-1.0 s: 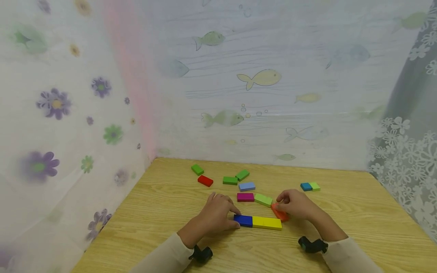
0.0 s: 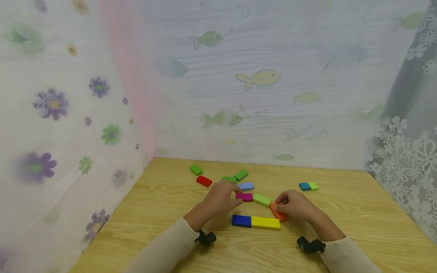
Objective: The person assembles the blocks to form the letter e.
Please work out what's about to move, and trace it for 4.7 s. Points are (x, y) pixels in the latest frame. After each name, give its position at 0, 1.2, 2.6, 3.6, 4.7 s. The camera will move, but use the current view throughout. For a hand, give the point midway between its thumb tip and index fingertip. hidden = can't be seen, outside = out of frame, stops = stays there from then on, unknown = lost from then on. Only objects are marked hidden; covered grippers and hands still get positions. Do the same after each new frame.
light blue block: (246, 187) (247, 187) (241, 182) (234, 192) (228, 200)
left hand: (240, 198) (243, 182) (239, 182) (232, 192) (225, 201)

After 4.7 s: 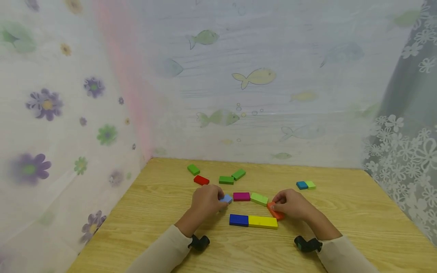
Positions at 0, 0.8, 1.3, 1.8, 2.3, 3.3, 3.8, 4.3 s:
left hand: (223, 201) (223, 203) (223, 204) (223, 204) (224, 204) (225, 203) (224, 201) (213, 189)

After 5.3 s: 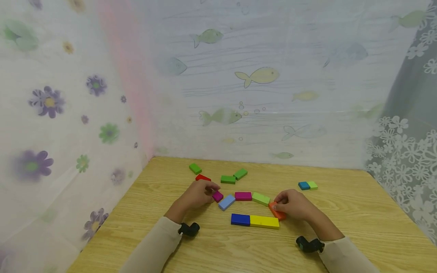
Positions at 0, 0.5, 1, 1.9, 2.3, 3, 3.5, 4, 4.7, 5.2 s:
small magenta block: (217, 196) (215, 195) (216, 197) (225, 209) (227, 212) (228, 218) stops
left hand: (214, 195) (212, 194) (214, 198) (219, 212) (221, 215) (222, 220) (222, 221) (222, 220) (223, 219) (220, 205)

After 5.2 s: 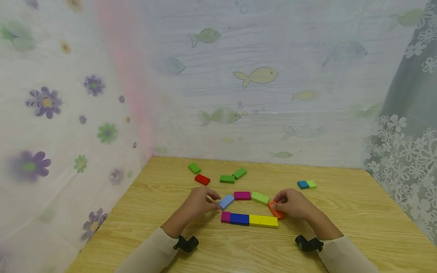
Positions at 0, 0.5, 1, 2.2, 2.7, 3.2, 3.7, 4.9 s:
red block: (202, 180) (202, 180) (202, 180) (202, 180) (204, 180) (204, 178) (204, 180) (211, 200)
left hand: (219, 204) (219, 208) (217, 205) (201, 178) (202, 178) (201, 178) (203, 181) (211, 199)

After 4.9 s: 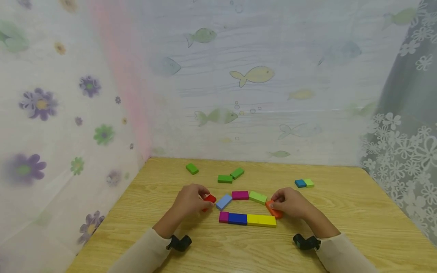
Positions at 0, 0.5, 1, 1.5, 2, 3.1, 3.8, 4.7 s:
red block: (209, 200) (209, 207) (211, 212) (211, 215) stops
left hand: (209, 199) (210, 205) (212, 211) stops

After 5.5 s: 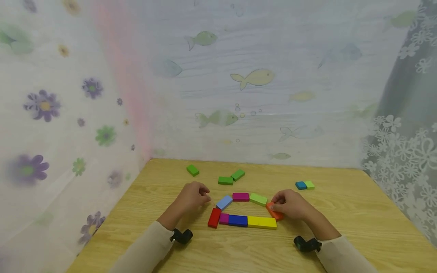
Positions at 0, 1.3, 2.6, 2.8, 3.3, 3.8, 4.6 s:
green block: (193, 170) (193, 169) (197, 177) (198, 179) (200, 191) (202, 212) (208, 239)
left hand: (208, 196) (189, 170) (194, 178) (194, 180) (196, 193) (198, 214) (205, 244)

